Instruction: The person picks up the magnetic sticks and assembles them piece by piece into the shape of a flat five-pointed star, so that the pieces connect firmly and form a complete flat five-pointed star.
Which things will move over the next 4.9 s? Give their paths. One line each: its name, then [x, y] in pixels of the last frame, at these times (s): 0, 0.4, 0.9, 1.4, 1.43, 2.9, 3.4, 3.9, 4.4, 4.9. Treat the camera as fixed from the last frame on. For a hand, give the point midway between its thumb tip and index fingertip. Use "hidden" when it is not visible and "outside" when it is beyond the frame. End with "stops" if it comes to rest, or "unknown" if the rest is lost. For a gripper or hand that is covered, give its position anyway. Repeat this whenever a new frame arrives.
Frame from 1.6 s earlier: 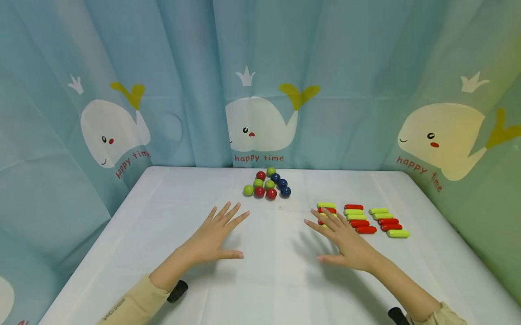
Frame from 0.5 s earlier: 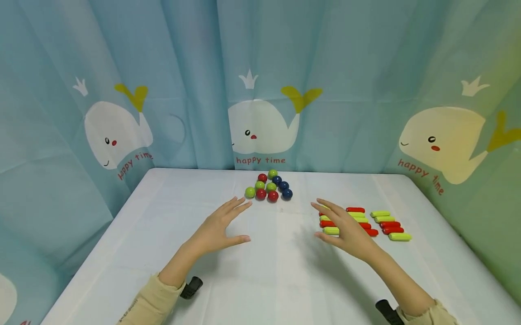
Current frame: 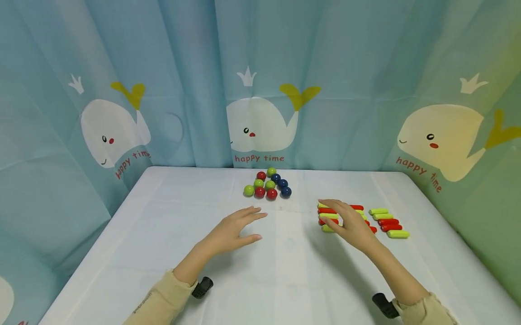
yellow-green magnetic stick: [330, 228] [330, 228] [330, 228] [330, 228] [330, 228] [334, 232] [333, 243] [324, 247] [297, 246] [274, 239]
left hand: [274, 226] [296, 235] [319, 234] [335, 228] [336, 228] [342, 232] [343, 246] [334, 250] [309, 249] [288, 240]
right hand: [331, 211] [344, 207] [357, 204] [368, 197] [368, 197] [366, 197] [364, 199] [358, 203] [342, 206] [319, 208]

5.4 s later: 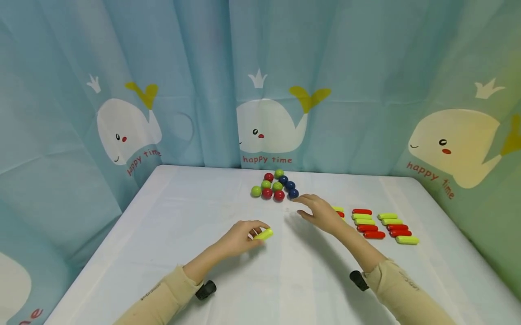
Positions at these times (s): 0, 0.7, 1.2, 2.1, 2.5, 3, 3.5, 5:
yellow-green magnetic stick: [264, 236] [249, 228] [241, 224] [237, 226] [240, 227] [242, 227] [244, 228] [253, 212]
green magnetic ball: [256, 191] [256, 191] [256, 191] [254, 190] [253, 192] [252, 192] [259, 192] [279, 189]
left hand: [277, 236] [263, 227] [253, 224] [249, 225] [251, 226] [254, 228] [256, 229] [265, 213]
right hand: [304, 207] [280, 200] [266, 190] [261, 189] [261, 193] [259, 191] [265, 193] [286, 188]

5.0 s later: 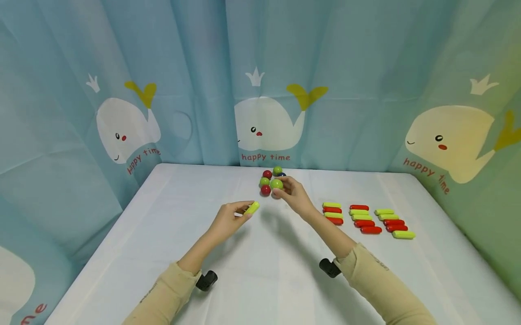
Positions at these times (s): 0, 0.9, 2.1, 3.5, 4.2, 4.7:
yellow-green magnetic stick: [252, 209] [259, 205] [259, 220] [246, 233] [243, 235] [241, 236]
green magnetic ball: [277, 186] [273, 192] [262, 204] [244, 214] [243, 216] [240, 217]
left hand: [264, 210] [271, 205] [271, 209] [258, 216] [255, 218] [253, 218]
right hand: [284, 185] [281, 192] [280, 204] [329, 208] [346, 217] [344, 217]

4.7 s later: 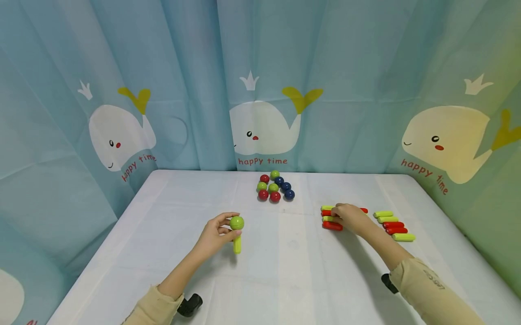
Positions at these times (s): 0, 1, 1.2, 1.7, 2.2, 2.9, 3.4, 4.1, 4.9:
yellow-green magnetic stick: [238, 242] [241, 243] [242, 242] [243, 241] [244, 239] [245, 238] [246, 239] [249, 246] [240, 245]
yellow-green magnetic stick: [329, 218] [321, 216] [313, 216] [295, 215] [282, 213] [262, 208] [256, 209] [250, 214] [239, 213]
right hand: [343, 221] [334, 219] [326, 218] [307, 216] [293, 211] [275, 205] [269, 204] [263, 206] [280, 182]

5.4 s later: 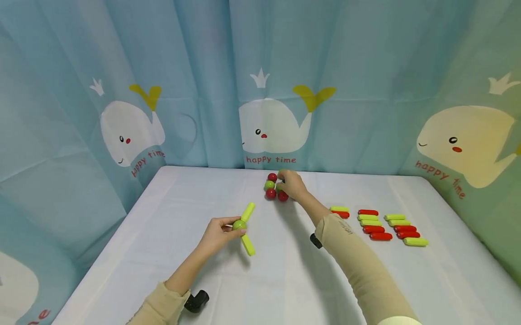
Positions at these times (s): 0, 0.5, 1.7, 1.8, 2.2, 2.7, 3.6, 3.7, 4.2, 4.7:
yellow-green magnetic stick: [247, 244] [248, 244] [250, 242] [250, 242] [252, 244] [254, 244] [254, 240] [254, 240] [259, 246] [253, 255]
green magnetic ball: [240, 227] [240, 227] [242, 224] [243, 224] [245, 225] [246, 225] [245, 223] [245, 223] [248, 230] [245, 239]
yellow-green magnetic stick: [248, 212] [248, 213] [251, 210] [252, 210] [254, 212] [256, 212] [256, 210] [256, 210] [256, 215] [253, 227]
green magnetic ball: [278, 187] hidden [280, 180] [281, 179] [275, 186] [268, 195] [265, 197] [265, 197] [262, 200] [261, 215]
left hand: [254, 226] [253, 226] [257, 222] [257, 223] [260, 223] [262, 224] [260, 222] [260, 221] [263, 227] [260, 235]
right hand: [288, 181] [286, 185] [288, 180] [287, 179] [286, 183] [280, 191] [277, 193] [277, 194] [273, 197] [272, 213]

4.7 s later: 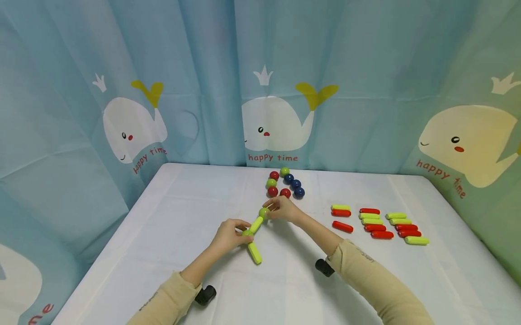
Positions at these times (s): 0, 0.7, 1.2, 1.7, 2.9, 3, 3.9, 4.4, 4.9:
green magnetic ball: [247, 237] [249, 240] [249, 242] hidden [245, 246] stops
yellow-green magnetic stick: [256, 225] [254, 226] [253, 228] [254, 228] [247, 229] stops
green magnetic ball: [265, 213] [258, 214] [256, 217] [255, 216] [250, 218] [248, 219] stops
red magnetic ball: [285, 193] [285, 193] [285, 193] [285, 193] [285, 193] [285, 193] [287, 198] [287, 211] [288, 233]
left hand: [262, 233] [265, 240] [265, 243] [269, 256] [263, 255] stops
right hand: [275, 211] [268, 212] [277, 211] [291, 195] [305, 189] [308, 189] [296, 199] [296, 213] [296, 232]

